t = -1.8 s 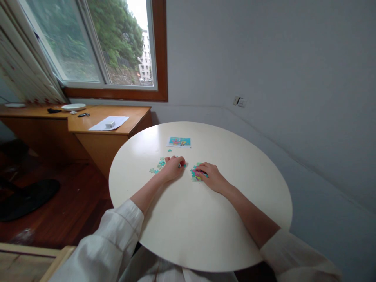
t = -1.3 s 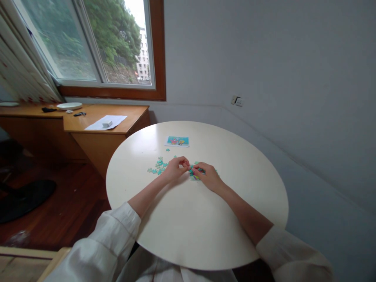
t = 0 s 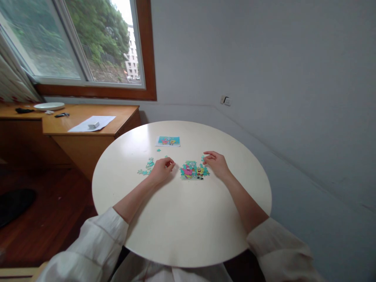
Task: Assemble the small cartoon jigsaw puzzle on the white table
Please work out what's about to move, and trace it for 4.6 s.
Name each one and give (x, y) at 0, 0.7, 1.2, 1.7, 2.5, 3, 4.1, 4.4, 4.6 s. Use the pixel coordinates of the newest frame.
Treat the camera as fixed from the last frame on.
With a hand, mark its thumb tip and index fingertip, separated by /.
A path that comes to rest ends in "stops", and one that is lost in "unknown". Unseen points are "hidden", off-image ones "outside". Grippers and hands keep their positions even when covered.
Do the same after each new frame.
teal jigsaw piece: (203, 159) (205, 160) (206, 165) (202, 165) (190, 165) (184, 167) stops
left hand: (174, 164)/(174, 168) (174, 165)/(174, 169) (174, 166)/(175, 169) (174, 167)/(175, 169) (180, 169)/(180, 171) (181, 169)/(181, 169) (181, 171)/(180, 169) (182, 172)/(183, 168) (182, 172)/(184, 167)
right hand: (202, 158)/(203, 155) (205, 158)/(203, 157) (205, 162)/(205, 162) (201, 164)/(201, 164) (190, 166)/(192, 166) (183, 169)/(187, 169) (183, 168)/(185, 167) stops

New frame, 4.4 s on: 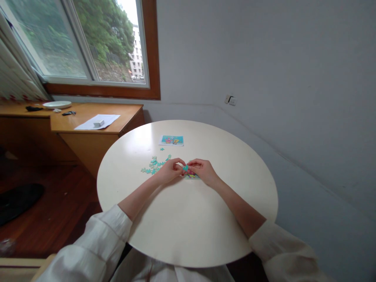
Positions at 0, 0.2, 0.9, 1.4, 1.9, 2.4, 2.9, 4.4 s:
teal jigsaw piece: (186, 168) (186, 168) (191, 162) (187, 167) (211, 165) (214, 171) stops
left hand: (185, 172)/(186, 168) (185, 172)/(187, 166) (184, 168)/(183, 165) (188, 168)/(184, 166) (185, 167)/(185, 168) (185, 168)/(184, 169) (184, 171)/(186, 171) (174, 158)/(175, 161)
right hand: (187, 168)/(188, 166) (187, 168)/(188, 165) (193, 162)/(193, 161) (187, 168)/(187, 170) (211, 163)/(212, 166) (215, 171)/(218, 174) (214, 172)/(218, 175) (206, 160)/(210, 164)

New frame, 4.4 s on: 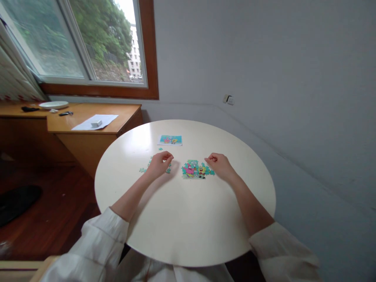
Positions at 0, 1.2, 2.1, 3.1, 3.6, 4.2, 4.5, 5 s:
teal jigsaw piece: hidden hidden (167, 162) (177, 166) (179, 170) stops
left hand: (173, 157)/(173, 160) (167, 163)/(168, 166) (167, 163)/(170, 162) (175, 164)/(176, 164) (177, 168)/(179, 169) stops
right hand: (205, 159)/(208, 164) (198, 163)/(201, 167) (197, 164)/(200, 168) stops

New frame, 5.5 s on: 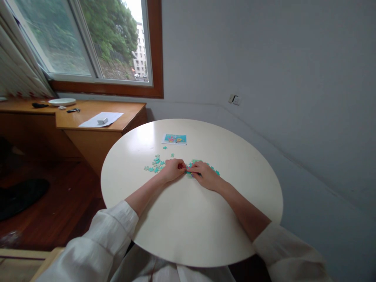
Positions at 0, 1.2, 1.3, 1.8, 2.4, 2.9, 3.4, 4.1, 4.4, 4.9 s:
teal jigsaw piece: hidden hidden hidden hidden hidden hidden hidden (162, 163) (163, 164) (179, 164)
left hand: (185, 169)/(185, 171) (176, 158)/(176, 162) (170, 155)/(170, 159) (166, 161)/(169, 161) (166, 166)/(169, 165) (165, 167)/(168, 166) (165, 169)/(169, 166) (164, 169)/(166, 168) (164, 169)/(167, 168) (180, 164)/(178, 163)
right hand: (192, 173)/(185, 173) (193, 171)/(189, 172) (194, 170)/(190, 171) (199, 167)/(193, 167) (199, 167)/(193, 167) (199, 168)/(194, 167) (199, 168)/(193, 167) (199, 168)/(193, 167) (199, 168)/(194, 167) (197, 165)/(192, 164)

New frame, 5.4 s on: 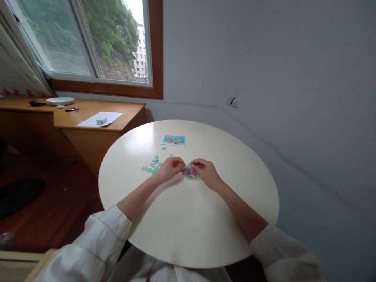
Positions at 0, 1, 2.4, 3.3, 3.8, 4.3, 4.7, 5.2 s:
pale teal jigsaw piece: hidden hidden (157, 160) (158, 162) (165, 158) (186, 167) (196, 162) (207, 166)
left hand: (187, 168)/(185, 168) (189, 172)/(193, 171) (150, 151)/(150, 150) (159, 162)/(160, 162) (166, 159)/(164, 158) (190, 170)/(184, 167) (186, 163)/(181, 166) (184, 170)/(185, 172)
right hand: (192, 166)/(190, 165) (191, 167)/(194, 167) (194, 167)/(195, 168) (194, 167)/(194, 167) (194, 167)/(194, 167) (187, 172)/(185, 169) (197, 165)/(195, 162) (205, 167)/(209, 166)

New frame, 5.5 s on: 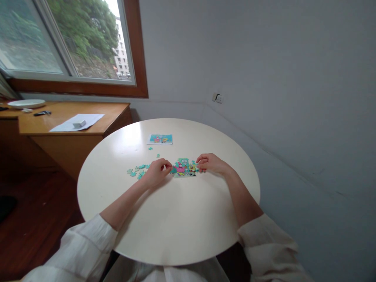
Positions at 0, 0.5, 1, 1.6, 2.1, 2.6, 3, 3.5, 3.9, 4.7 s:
left hand: (171, 168)/(172, 170) (170, 169)/(172, 171) (170, 169)/(172, 170) (169, 174)/(179, 175) (171, 174)/(179, 176) (172, 174)/(179, 177) (171, 175)/(179, 176) (162, 153)/(169, 158) (165, 155)/(174, 160) (176, 171)/(179, 165)
right hand: (195, 168)/(197, 165) (197, 173)/(198, 171) (197, 173)/(198, 172) (197, 173)/(199, 172) (197, 173)/(198, 172) (197, 173)/(200, 171) (197, 160)/(201, 162) (182, 162)/(182, 163) (169, 175)/(165, 170) (173, 171)/(171, 172)

